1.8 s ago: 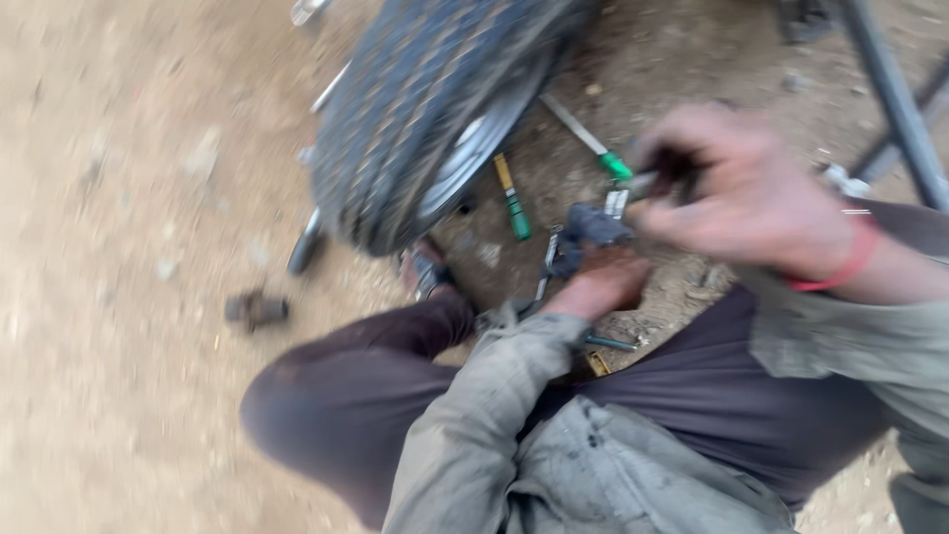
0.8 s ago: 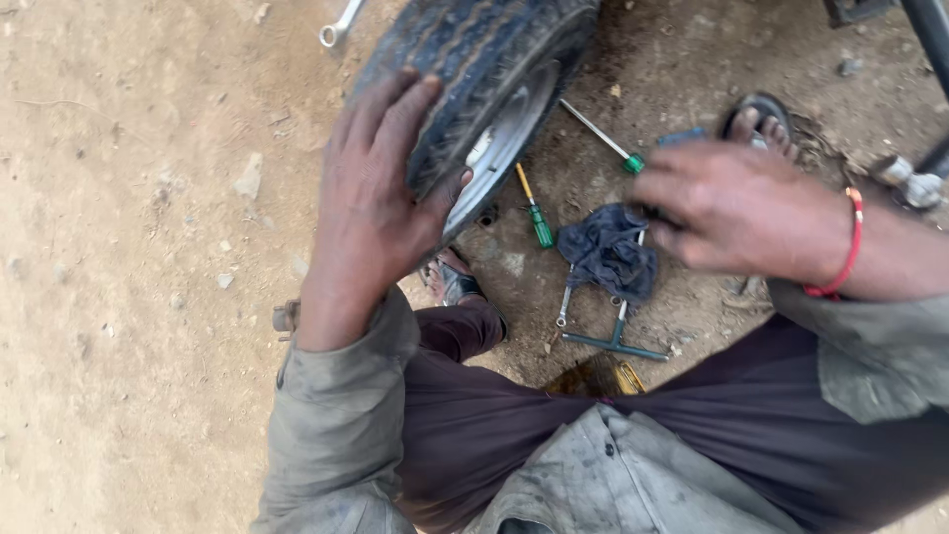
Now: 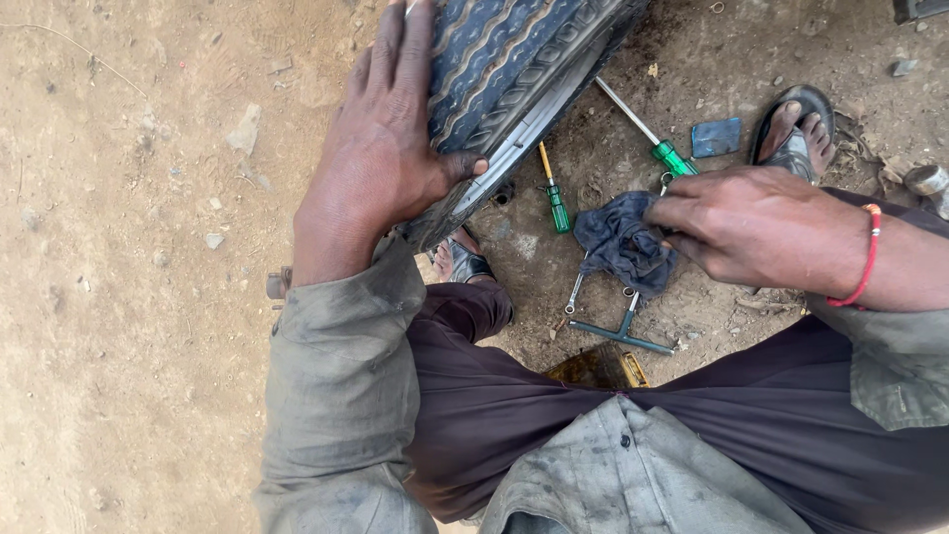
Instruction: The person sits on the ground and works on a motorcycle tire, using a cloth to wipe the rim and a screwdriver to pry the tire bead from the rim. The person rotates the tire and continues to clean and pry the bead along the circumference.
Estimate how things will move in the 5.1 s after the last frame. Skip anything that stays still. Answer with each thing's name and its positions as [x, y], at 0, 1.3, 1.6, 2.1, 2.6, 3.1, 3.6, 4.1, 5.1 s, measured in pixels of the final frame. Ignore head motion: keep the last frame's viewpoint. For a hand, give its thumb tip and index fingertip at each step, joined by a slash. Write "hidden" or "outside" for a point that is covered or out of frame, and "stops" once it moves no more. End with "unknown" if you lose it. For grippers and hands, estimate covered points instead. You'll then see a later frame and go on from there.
black tire on silver rim: [497, 92] [513, 150] [502, 145] [511, 168] [490, 191] [484, 198] stops
small metal nuts: [657, 230] [688, 182] [692, 195] [687, 212] hidden hidden hidden hidden [748, 243]
left hand: [479, 177]/outside [499, 218]/[399, 76] [493, 170]/[379, 69] [492, 207]/[386, 155] [447, 181]/[356, 129] [437, 191]/[353, 140] stops
right hand: [672, 252]/[647, 214] [691, 209]/[695, 172] [698, 218]/[683, 182] [692, 232]/[672, 197] [703, 260]/[717, 230] [764, 258]/[735, 219] [784, 267]/[767, 239] [780, 264]/[754, 225] [763, 261]/[741, 228]

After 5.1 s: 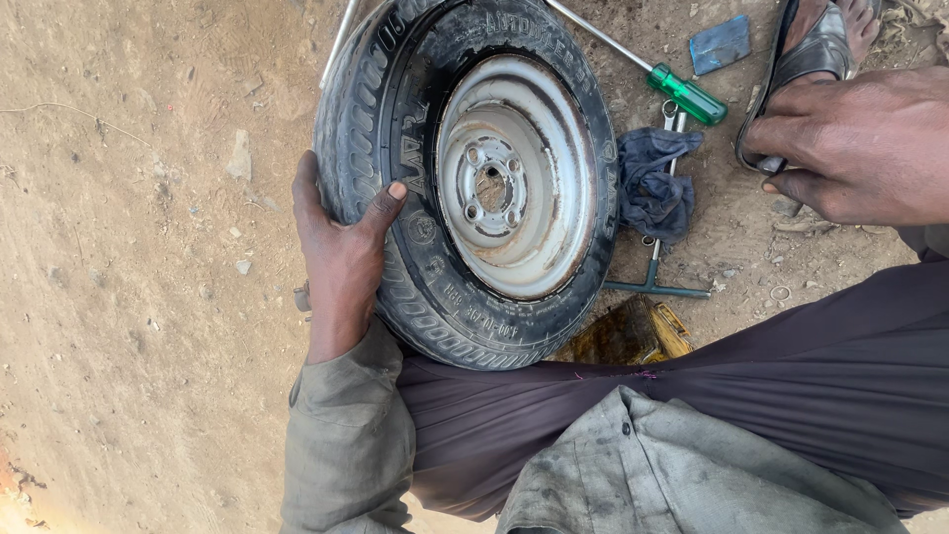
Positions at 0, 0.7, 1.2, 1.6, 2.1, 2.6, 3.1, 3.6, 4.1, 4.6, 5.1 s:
black tire on silver rim: [470, 178] [469, 178] [469, 176] [493, 183] [468, 165] [467, 161] [491, 155] [486, 149] [486, 156] [476, 161] [477, 162]
long green-handled screwdriver: [638, 59] [638, 59] [638, 59] [638, 59] [638, 59] [633, 70] [648, 50] [579, 231] [582, 229] [551, 207] [557, 223]
small metal nuts: [770, 163] [774, 160] [746, 129] [729, 110] hidden hidden hidden hidden hidden hidden hidden
left hand: [399, 188]/[310, 154] [403, 188]/[311, 153] [409, 189]/[309, 153] [504, 242]/[427, 136] [502, 184]/[409, 92] [503, 145]/[418, 61] [492, 61]/[469, 5] [434, 59]/[409, 7] [479, 90]/[426, 21] [461, 107]/[434, 40] [477, 109]/[439, 23]
right hand: [790, 181]/[760, 147] [793, 180]/[762, 146] [775, 173]/[747, 151] [758, 141]/[764, 121] [651, 116]/[655, 105] [687, 92]/[698, 62] [725, 70]/[752, 51] [781, 244]/[777, 177] [748, 263]/[739, 217] [735, 255]/[717, 211] [731, 260]/[716, 214]

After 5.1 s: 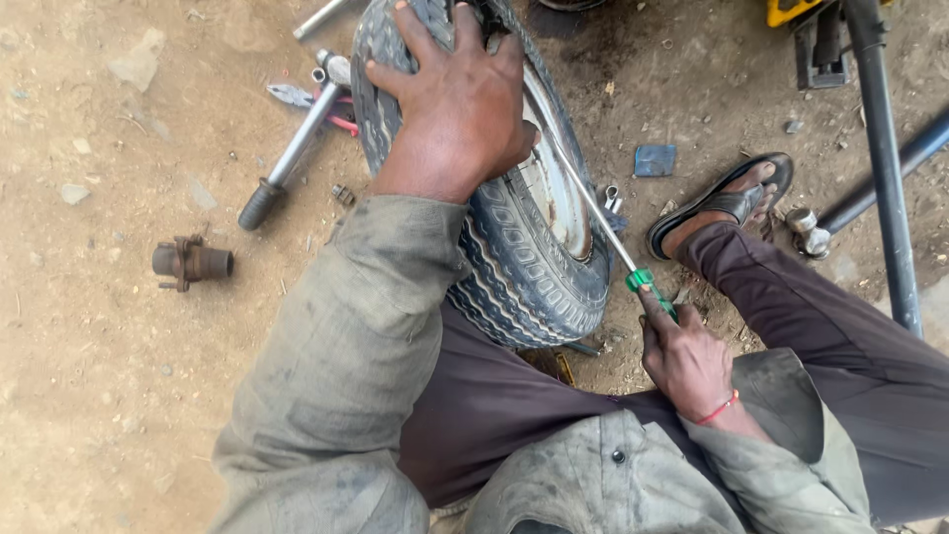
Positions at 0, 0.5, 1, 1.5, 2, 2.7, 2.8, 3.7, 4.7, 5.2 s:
long green-handled screwdriver: [611, 234] [610, 232] [594, 219] [590, 212] [590, 220] [600, 219] [617, 210] [597, 220] stops
left hand: [510, 124]/[507, 38] [519, 138]/[507, 45] [524, 138]/[518, 36] [521, 124]/[528, 39] [507, 101]/[517, 32] [505, 121]/[509, 46] [506, 121]/[516, 45] [527, 138]/[520, 47] [516, 129]/[515, 45] [515, 133]/[511, 46]
right hand: [642, 320]/[639, 280] [645, 332]/[647, 295] [624, 321]/[632, 279] [630, 309]/[637, 269] [629, 306]/[637, 265] [636, 299]/[643, 266] [640, 291]/[643, 263] [634, 325]/[639, 294] [629, 312]/[632, 288] [629, 315]/[632, 299]

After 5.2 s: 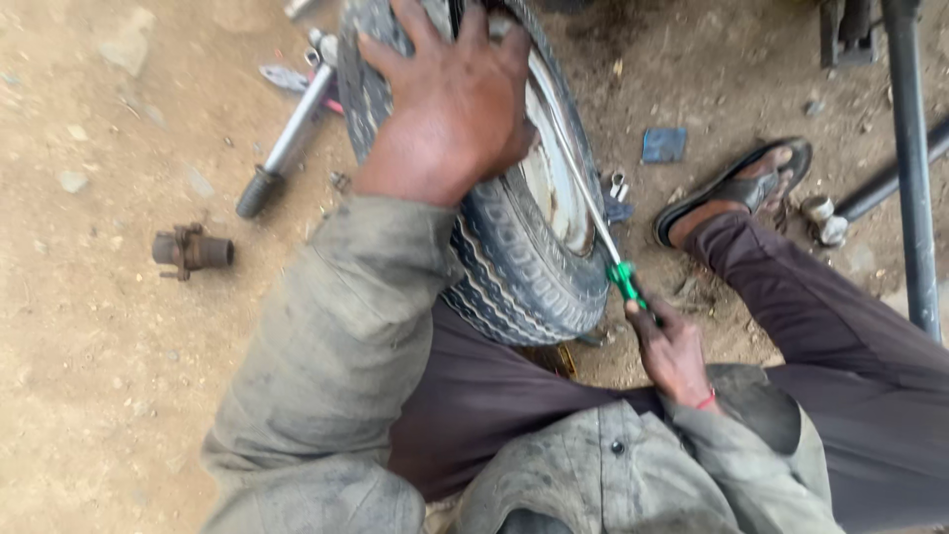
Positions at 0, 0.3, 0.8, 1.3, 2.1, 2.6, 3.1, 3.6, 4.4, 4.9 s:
long green-handled screwdriver: [599, 220] [598, 216] [599, 216] [598, 216] [600, 223] [593, 207] [605, 214] [600, 204] [610, 218] [599, 200]
left hand: [513, 123]/[509, 29] [508, 119]/[511, 31] [506, 121]/[512, 34] [500, 108]/[509, 35] [501, 127]/[516, 40] [500, 103]/[511, 33] [492, 100]/[506, 21] [497, 104]/[508, 33] [509, 116]/[505, 33] [507, 104]/[512, 14]
right hand: [633, 309]/[637, 291] [633, 304]/[638, 291] [633, 307]/[637, 284] [631, 302]/[636, 278] [633, 311]/[636, 284] [631, 299]/[633, 277] [635, 299]/[638, 273] [641, 290]/[642, 269] [644, 293]/[648, 270] [640, 283]/[646, 263]

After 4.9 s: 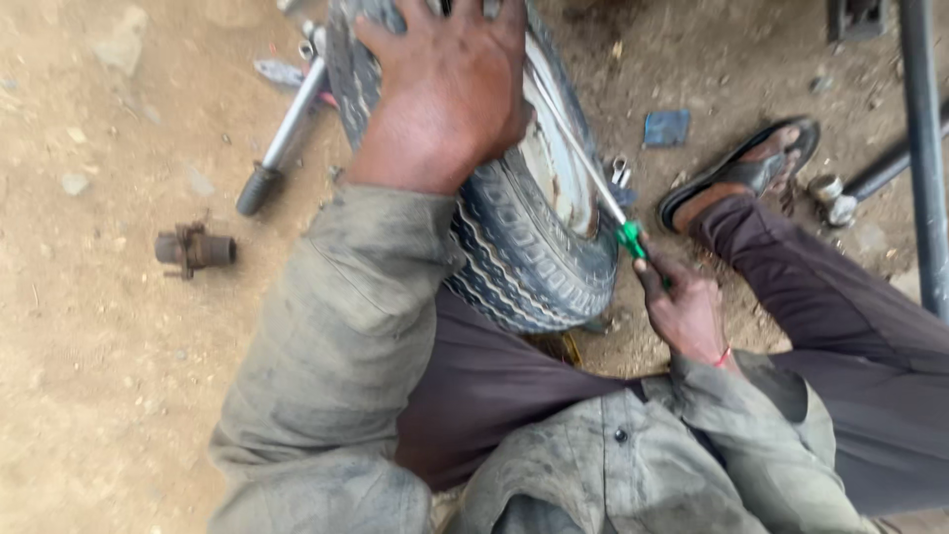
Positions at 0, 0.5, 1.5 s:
long green-handled screwdriver: [601, 185] [610, 203] [610, 201]
left hand: [503, 89]/outside [499, 104]/[496, 9] [497, 104]/[498, 16]

